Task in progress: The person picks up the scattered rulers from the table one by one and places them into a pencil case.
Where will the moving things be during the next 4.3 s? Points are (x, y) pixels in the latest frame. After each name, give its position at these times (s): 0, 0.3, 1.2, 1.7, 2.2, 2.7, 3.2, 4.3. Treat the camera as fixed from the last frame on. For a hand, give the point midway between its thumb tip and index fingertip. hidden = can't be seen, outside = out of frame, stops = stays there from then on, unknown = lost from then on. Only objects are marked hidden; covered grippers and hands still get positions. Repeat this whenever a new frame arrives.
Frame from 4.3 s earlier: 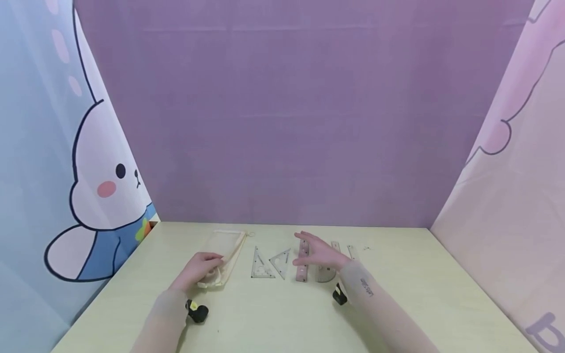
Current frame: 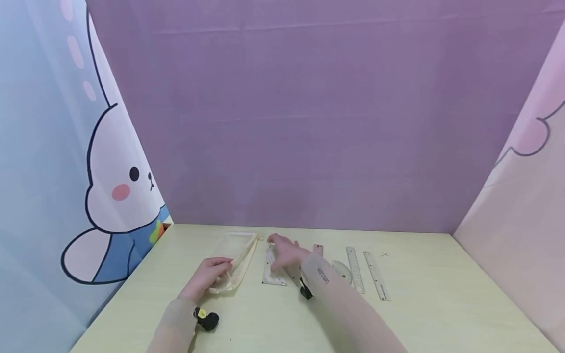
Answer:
clear tall triangle ruler: (271, 272) (271, 271) (271, 267) (264, 264) (254, 259) (248, 257) (246, 259) hidden
right hand: (267, 256) (266, 255) (269, 259) (262, 259) (255, 255) (251, 254) (249, 256) (288, 248)

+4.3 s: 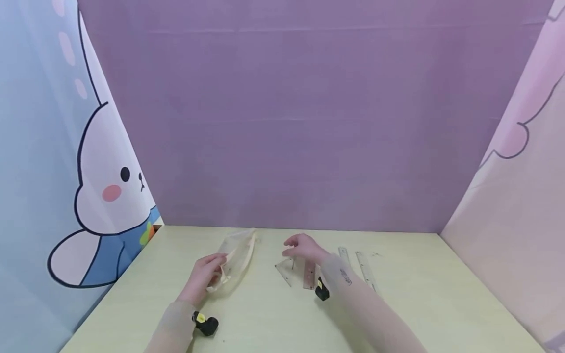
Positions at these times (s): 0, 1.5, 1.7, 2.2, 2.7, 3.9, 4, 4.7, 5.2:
clear wide triangle ruler: (286, 270) (286, 269) (286, 268) (286, 265) (285, 265) (270, 255) (269, 254) (262, 250) (255, 250)
right hand: (282, 249) (290, 269) (290, 269) (288, 258) (286, 251) (271, 248) (270, 246) (263, 243) (258, 246)

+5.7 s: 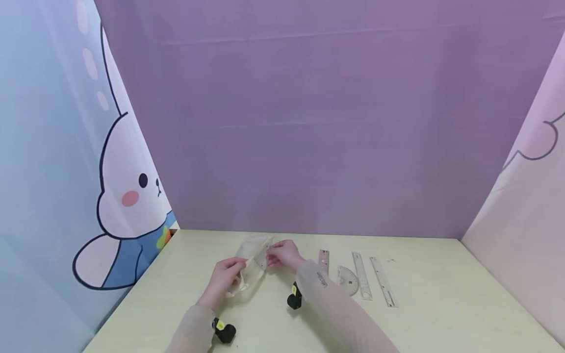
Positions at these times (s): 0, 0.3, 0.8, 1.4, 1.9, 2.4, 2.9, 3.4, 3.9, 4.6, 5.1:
pink straight ruler: (323, 263) (323, 263) (323, 263) (323, 263) (323, 263) (323, 263) (323, 263) (329, 277) (329, 274) stops
right hand: (265, 251) (265, 251) (265, 252) (263, 254) (275, 250) (304, 249) (313, 260) (317, 264) (317, 265) (313, 254) (312, 255)

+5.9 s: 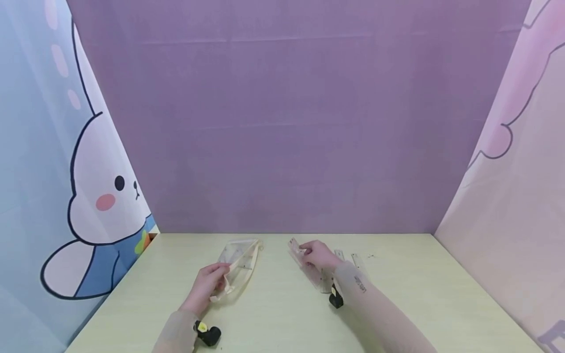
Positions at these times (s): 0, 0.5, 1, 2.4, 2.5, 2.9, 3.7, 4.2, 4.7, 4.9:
pink straight ruler: (305, 263) (302, 262) (297, 261) (298, 260) (297, 260) (298, 258) (295, 258) (288, 256) (279, 258) (272, 260)
right hand: (299, 254) (296, 255) (291, 253) (292, 255) (292, 255) (292, 255) (290, 254) (283, 253) (274, 255) (269, 256)

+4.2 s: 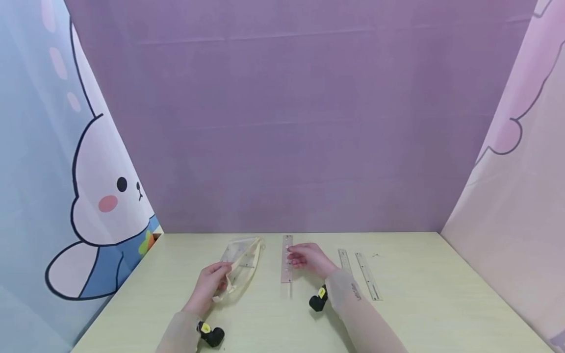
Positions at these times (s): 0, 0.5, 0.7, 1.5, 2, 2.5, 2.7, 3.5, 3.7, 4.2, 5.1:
pink straight ruler: (287, 259) (278, 261) (272, 262) (259, 263) (252, 263) (249, 263) (245, 264) (242, 264) (242, 263) (241, 264) hidden
right hand: (286, 252) (277, 254) (272, 255) (259, 256) (253, 256) (250, 255) (247, 258) (240, 264) (241, 263) (243, 262) (297, 248)

